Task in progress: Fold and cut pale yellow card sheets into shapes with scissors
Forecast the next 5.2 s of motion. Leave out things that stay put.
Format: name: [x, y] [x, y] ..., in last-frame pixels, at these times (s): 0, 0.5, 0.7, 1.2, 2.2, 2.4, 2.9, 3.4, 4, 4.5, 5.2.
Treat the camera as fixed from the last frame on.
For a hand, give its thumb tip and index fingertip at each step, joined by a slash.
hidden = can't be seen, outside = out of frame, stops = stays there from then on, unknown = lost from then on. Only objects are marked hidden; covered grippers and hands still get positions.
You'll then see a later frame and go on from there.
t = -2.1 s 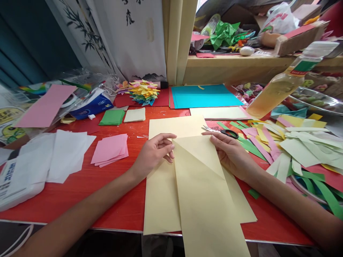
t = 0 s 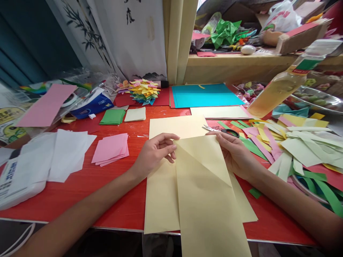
folded pale yellow card sheet: [207, 193] [205, 192] [205, 192] [205, 192] [206, 194] [206, 194] [206, 196] [200, 196] [204, 198] [202, 201] [183, 173]
left hand: [178, 146]/[180, 140] [178, 146]/[180, 140] [178, 147]/[179, 140] [178, 147]/[179, 141] [178, 148]/[179, 142] [178, 148]/[179, 142] [179, 150]/[180, 143] [178, 146]/[175, 148] [188, 144]/[188, 148] [199, 149]/[200, 153] [169, 117]/[170, 122]
right hand: [215, 134]/[208, 134] [213, 136]/[207, 135] [212, 136]/[206, 136] [211, 138]/[202, 138] [210, 139]/[204, 140] [210, 139]/[204, 140] [212, 139]/[210, 147] [209, 141]/[205, 149] [205, 144]/[206, 156] [199, 154]/[204, 164] [196, 156]/[200, 166]

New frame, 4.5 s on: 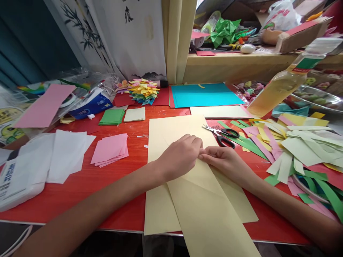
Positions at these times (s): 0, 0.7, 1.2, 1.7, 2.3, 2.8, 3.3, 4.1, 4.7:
folded pale yellow card sheet: [203, 201] [184, 173] [165, 150] [172, 142] [182, 130] [175, 139] [191, 167] [190, 167] [192, 169]
left hand: [199, 149]/[200, 154] [168, 117]/[170, 122] [144, 106]/[148, 109] unknown
right hand: [200, 154]/[204, 165] [196, 156]/[200, 166] [196, 156]/[198, 164] [202, 148]/[196, 151] [211, 137]/[204, 132] [208, 140]/[199, 135] [205, 148]/[197, 146] [213, 137]/[202, 140] [209, 143]/[204, 145]

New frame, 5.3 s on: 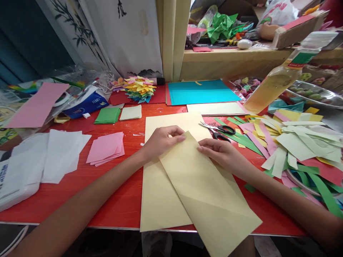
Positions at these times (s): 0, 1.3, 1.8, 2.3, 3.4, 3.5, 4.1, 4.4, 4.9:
folded pale yellow card sheet: [203, 187] [182, 137] [186, 125] [184, 175] [203, 201] [203, 201] [203, 197] [197, 186] [185, 166]
left hand: [185, 136]/[185, 138] [155, 112]/[155, 114] [152, 113]/[152, 114] [192, 137]/[190, 137] [196, 144]/[196, 148] [196, 144]/[196, 149] [192, 139]/[194, 143] [184, 128]/[185, 132] [167, 116]/[168, 119]
right hand: [198, 148]/[197, 154] [215, 134]/[212, 133] [215, 130]/[213, 133] [209, 143]/[205, 145] [199, 145]/[198, 154] [199, 145]/[198, 154] [198, 148]/[201, 158] [198, 150]/[200, 158] [199, 151]/[200, 159]

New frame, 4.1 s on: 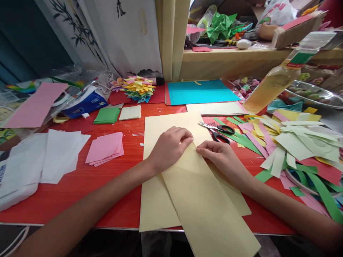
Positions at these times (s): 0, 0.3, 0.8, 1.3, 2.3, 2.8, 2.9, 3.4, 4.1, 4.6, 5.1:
folded pale yellow card sheet: [202, 197] [196, 186] [185, 166] [170, 152] [155, 142] [209, 200] [213, 203] [217, 205] [218, 208] [208, 193] [183, 164]
left hand: [191, 138]/[193, 143] [183, 128]/[184, 132] [166, 116]/[167, 119] [150, 107]/[152, 109] [153, 103]/[149, 105] [193, 141]/[193, 145] [194, 144]/[195, 147] [193, 141]/[194, 150] [194, 147]/[194, 150] [189, 135]/[188, 139] [158, 115]/[161, 119]
right hand: [197, 148]/[200, 158] [198, 150]/[200, 158] [198, 151]/[200, 159] [198, 150]/[200, 157] [210, 133]/[205, 135] [198, 146]/[191, 149] [198, 145]/[192, 150] [199, 145]/[193, 149] [199, 147]/[196, 153] [198, 148]/[198, 153] [197, 149]/[196, 156]

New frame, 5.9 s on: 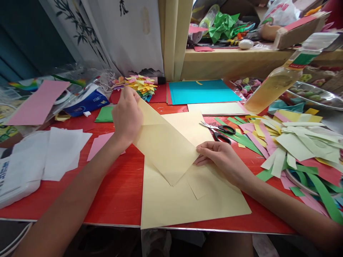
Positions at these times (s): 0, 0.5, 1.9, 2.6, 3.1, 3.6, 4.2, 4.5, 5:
folded pale yellow card sheet: [159, 138] [166, 147] [160, 139] [197, 174] [208, 197] [218, 201] [214, 194] [206, 185] [190, 167]
left hand: [132, 101]/[138, 102] [151, 111]/[148, 117] [152, 103]/[149, 105] [190, 135]/[189, 140] [188, 138]/[191, 142] [196, 144]/[196, 150] [194, 140]/[193, 144] [187, 132]/[186, 136] [171, 120]/[170, 125]
right hand: [195, 148]/[197, 154] [196, 148]/[196, 154] [212, 131]/[207, 135] [204, 138]/[200, 149] [198, 144]/[193, 150] [199, 145]/[197, 151] stops

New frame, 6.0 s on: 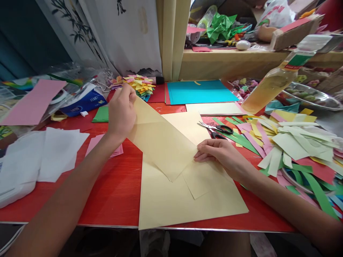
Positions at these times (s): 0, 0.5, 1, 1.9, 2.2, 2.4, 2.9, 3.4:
folded pale yellow card sheet: [159, 137] [167, 140] [209, 201] [215, 199] [201, 184] [193, 175] [175, 153] [161, 138]
left hand: [129, 96]/[133, 100] [170, 104]/[169, 114] [189, 135]/[186, 144] [190, 141]/[188, 145] [176, 130]/[177, 134] [170, 125]/[171, 130] [150, 111]/[154, 116] [130, 98]/[135, 100]
right hand: [197, 147]/[197, 153] [201, 137]/[195, 145] [202, 135]/[193, 148] [198, 149]/[198, 157] [199, 149]/[199, 157] [198, 150]/[198, 157] [198, 149]/[198, 156] [195, 147]/[197, 155]

